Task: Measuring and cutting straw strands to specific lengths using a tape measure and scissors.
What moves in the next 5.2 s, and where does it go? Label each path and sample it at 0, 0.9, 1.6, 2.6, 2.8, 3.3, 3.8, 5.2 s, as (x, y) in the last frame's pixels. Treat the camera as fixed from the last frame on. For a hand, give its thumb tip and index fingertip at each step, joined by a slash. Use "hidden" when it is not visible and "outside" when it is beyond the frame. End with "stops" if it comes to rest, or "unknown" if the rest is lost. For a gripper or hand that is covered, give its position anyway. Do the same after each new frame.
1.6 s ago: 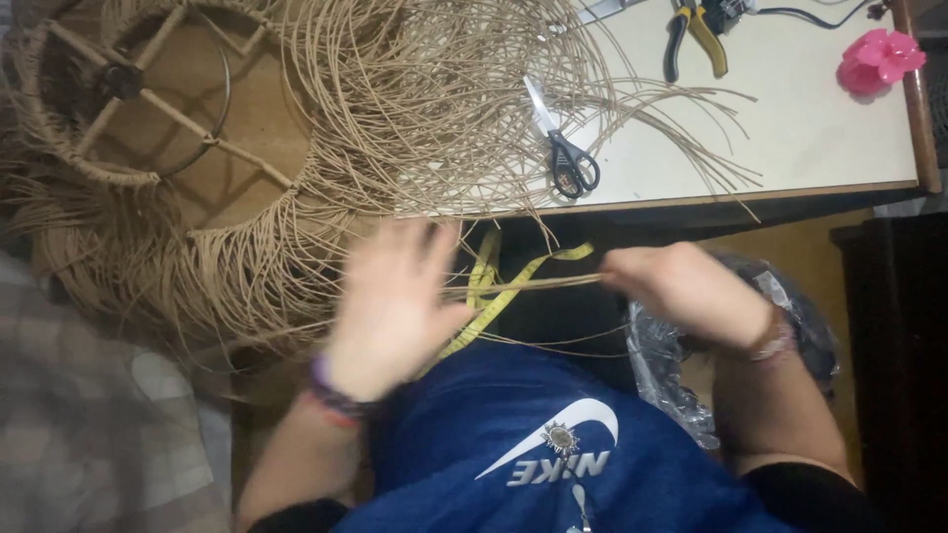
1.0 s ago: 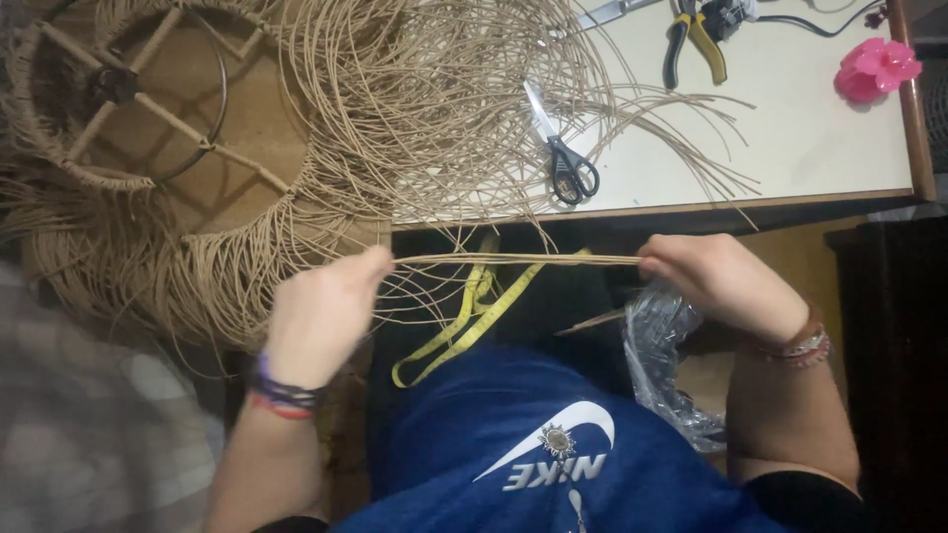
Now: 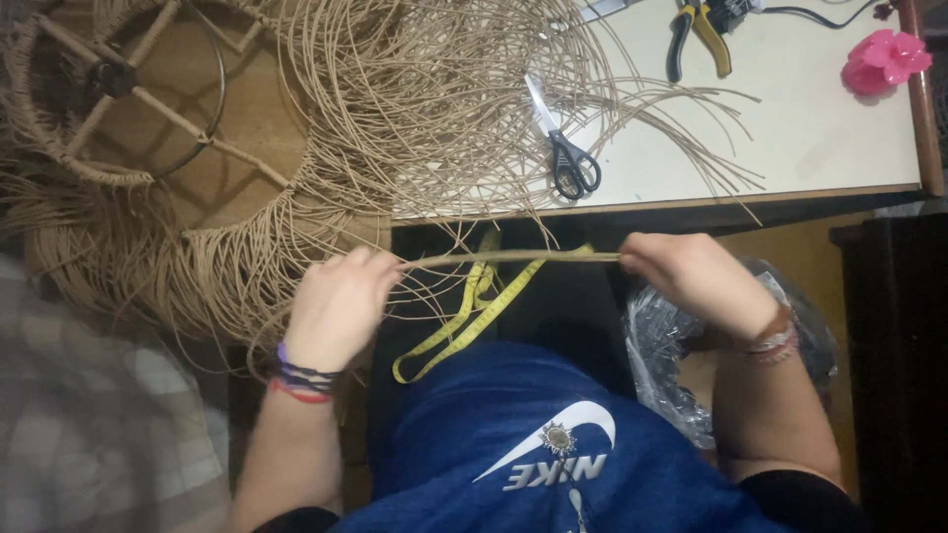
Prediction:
black-handled scissors: (561, 145) (561, 145) (559, 139) (560, 272) (560, 271) (571, 260) (539, 134) (545, 142)
bundle of straw strands: (507, 256) (511, 275) (527, 244) (515, 256) (521, 261) (504, 263) (481, 257) (428, 261)
left hand: (401, 272)/(396, 269) (489, 282)/(476, 290) (514, 255)/(508, 269) (502, 263)/(507, 274) (509, 268)/(517, 274) (508, 265)/(518, 289) (485, 266)/(499, 288) (227, 218)/(251, 212)
right hand: (627, 260)/(627, 261) (559, 266)/(557, 206) (564, 185)/(567, 176) (563, 329)/(543, 294) (553, 320)/(549, 292) (558, 303)/(566, 284) (559, 179)/(554, 176) (626, 294)/(624, 321)

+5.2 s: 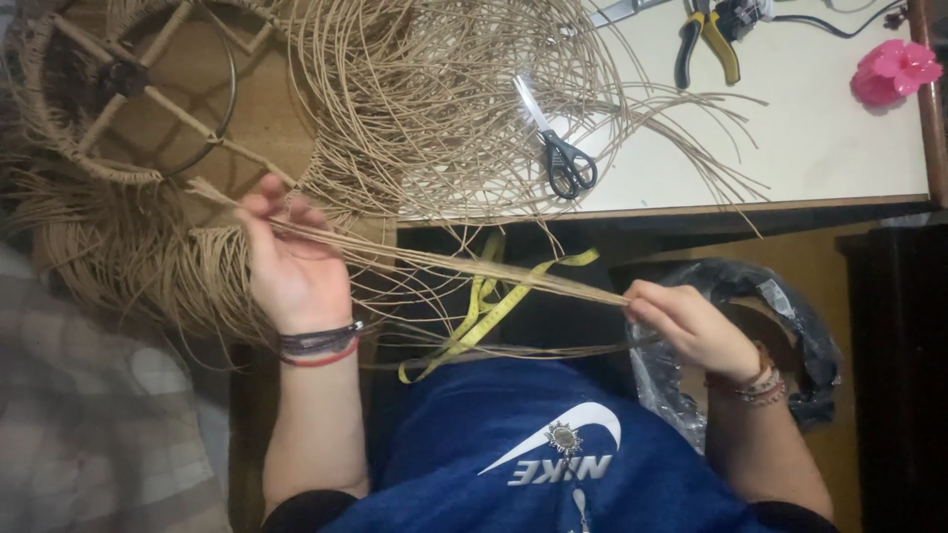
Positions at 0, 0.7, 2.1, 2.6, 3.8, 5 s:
black-handled scissors: (554, 144) (554, 144) (554, 144) (554, 144) (555, 137) (575, 272)
bundle of straw strands: (437, 261) (527, 275) (542, 282) (558, 269) (513, 237) (535, 272)
left hand: (238, 213)/(261, 207) (484, 314)/(575, 310) (475, 303)/(483, 301) (566, 337)/(558, 240) (506, 251)/(507, 265) (527, 289)/(524, 316)
right hand: (634, 297)/(631, 324) (573, 282)/(571, 277) (632, 286)/(648, 286) (557, 293)/(548, 284) (569, 183)/(578, 144) (575, 323)/(559, 318)

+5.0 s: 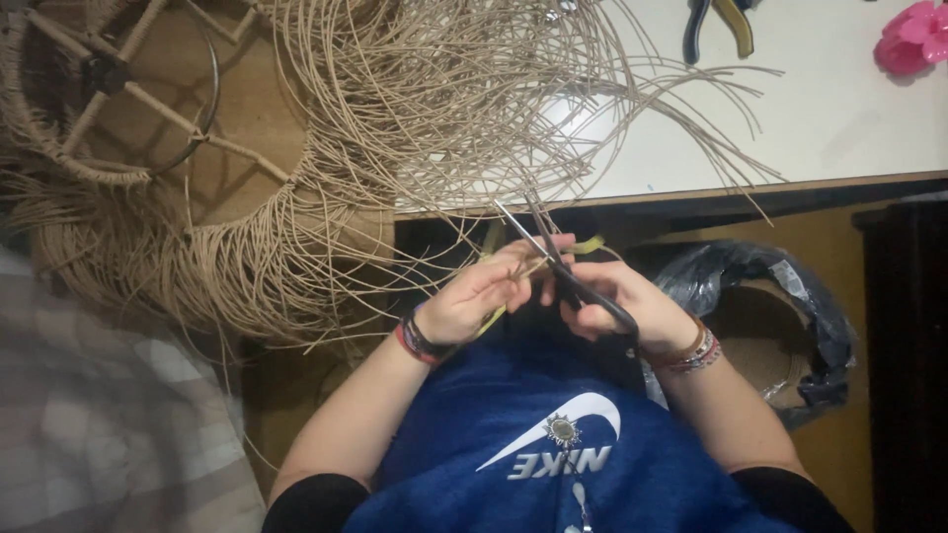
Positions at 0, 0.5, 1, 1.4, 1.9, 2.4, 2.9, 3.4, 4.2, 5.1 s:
black-handled scissors: (564, 271) (559, 130) (538, 132) stops
bundle of straw strands: (526, 269) (484, 238) (449, 211) (490, 212) (499, 235) (425, 283) (580, 295) (512, 272) (506, 249) (525, 272)
left hand: (518, 287)/(516, 314) (488, 250)/(520, 258) (449, 206)/(473, 231) (490, 217)/(529, 224) (488, 182)/(514, 208) (155, 257)/(193, 253) (595, 331)/(590, 256) (363, 286)/(373, 280) (402, 274)/(397, 273) (538, 309)/(540, 239)
right hand: (567, 322)/(553, 314) (571, 170)/(584, 129) (570, 250)/(563, 262) (523, 275)/(520, 273) (518, 262)/(506, 270) (693, 306)/(695, 323) (580, 320)/(595, 316) (691, 291)/(713, 295) (646, 269)/(635, 257) (528, 283)/(536, 284)

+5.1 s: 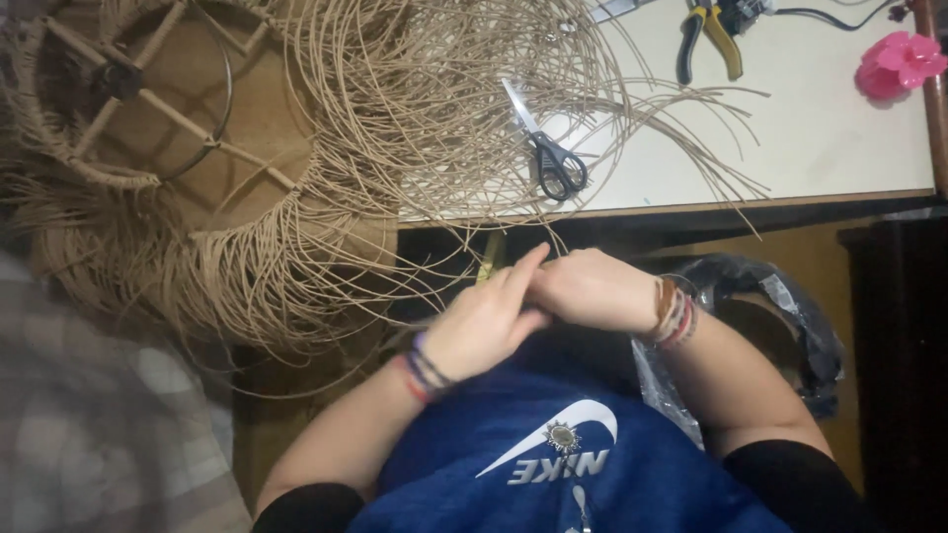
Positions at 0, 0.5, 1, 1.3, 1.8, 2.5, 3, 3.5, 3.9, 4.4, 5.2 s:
black-handled scissors: (544, 145) (542, 142) (584, 284) (565, 277) (573, 283) (559, 146) stops
bundle of straw strands: (529, 281) (503, 242) (487, 233) (523, 265) (541, 289) (489, 263) (478, 215) (551, 240) (524, 297) (467, 238) (422, 145)
left hand: (541, 318)/(544, 249) (496, 259)/(492, 276) (480, 246)/(485, 262) (511, 280)/(509, 281) (539, 305)/(560, 312) (499, 265)/(508, 297) (483, 218)/(504, 234) (506, 303)/(512, 302) (441, 181)/(478, 213) (285, 122)/(275, 86) (440, 227)/(456, 204)
right hand: (531, 292)/(538, 293) (559, 185)/(570, 161) (591, 340)/(581, 317) (549, 329)/(551, 299) (582, 335)/(566, 325) (572, 196)/(559, 188) (546, 265)/(539, 259) (757, 210)/(734, 207) (527, 284)/(513, 289) (678, 246)/(701, 243) (652, 214)/(645, 220)

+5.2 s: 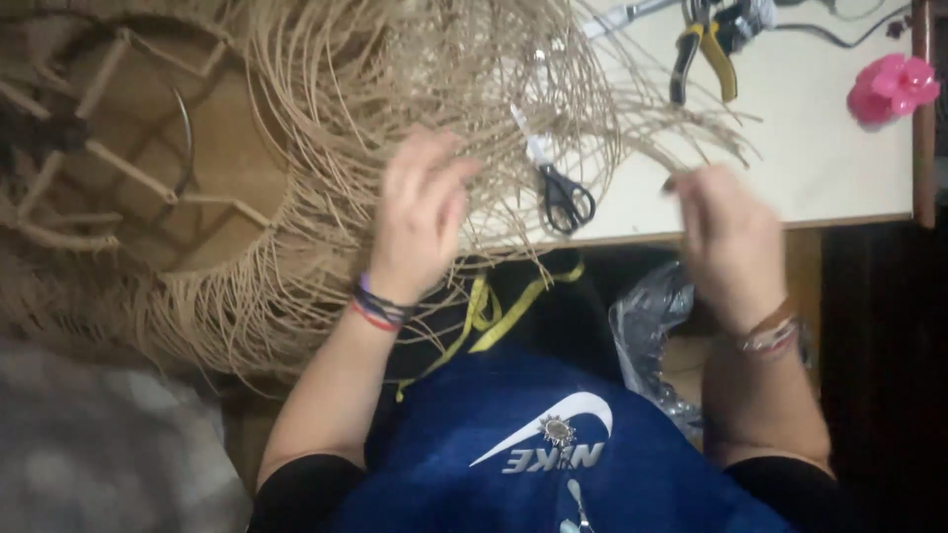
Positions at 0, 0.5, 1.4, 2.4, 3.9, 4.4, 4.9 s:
yellow tape measure: (487, 318) (492, 284) (510, 299) (549, 291) (572, 299) (569, 333) (563, 322)
long single straw strand: hidden (571, 253) (565, 256) (623, 251) (606, 251) (561, 244) (562, 250)
left hand: (457, 189)/(476, 165) (471, 260)/(480, 254) (512, 290)/(517, 285) (488, 281)/(492, 261) (506, 298)/(506, 292) (540, 317)/(541, 338) (541, 324)/(541, 317)
right hand: (683, 189)/(674, 195) (599, 278)/(586, 272) (581, 282)/(573, 295) (653, 281)/(647, 280) (631, 274)/(632, 269) (592, 277)/(585, 271) (587, 284)/(583, 283)

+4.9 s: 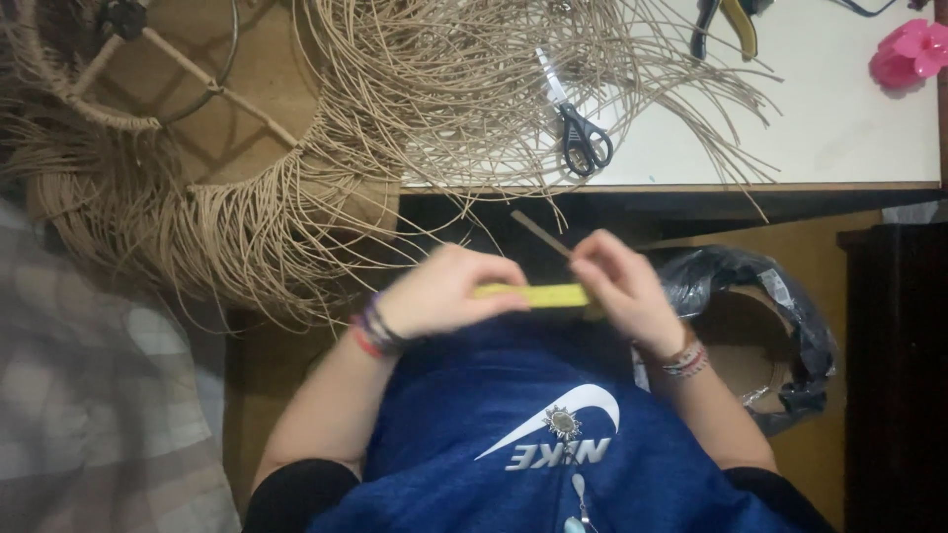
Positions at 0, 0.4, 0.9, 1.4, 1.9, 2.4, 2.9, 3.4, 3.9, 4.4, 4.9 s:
yellow tape measure: (545, 296) (518, 270) (530, 273) (529, 264) (509, 242) (485, 252) (431, 249) (506, 284) (531, 292) (513, 281) (526, 282)
long single straw strand: (548, 237) (540, 262) (530, 268) (529, 262) (513, 239) (500, 272) (532, 288) (534, 292) (546, 284) (541, 283) (543, 271)
left hand: (526, 303)/(527, 297) (509, 269)/(504, 265) (510, 269)/(514, 252) (505, 247)/(504, 240) (440, 205)/(441, 198) (368, 208)/(335, 174) (534, 299)/(523, 303) (419, 301)/(411, 304) (514, 286)/(509, 289) (482, 283)/(477, 236) (469, 276)/(460, 283)
right hand: (573, 268)/(569, 269) (565, 276)/(562, 289) (555, 281)/(564, 292) (553, 280)/(557, 289) (590, 264)/(580, 267) (601, 285)/(597, 289) (530, 294)/(535, 299) (631, 288)/(632, 293) (577, 286)/(576, 289) (592, 291)/(597, 296) (621, 273)/(616, 275)

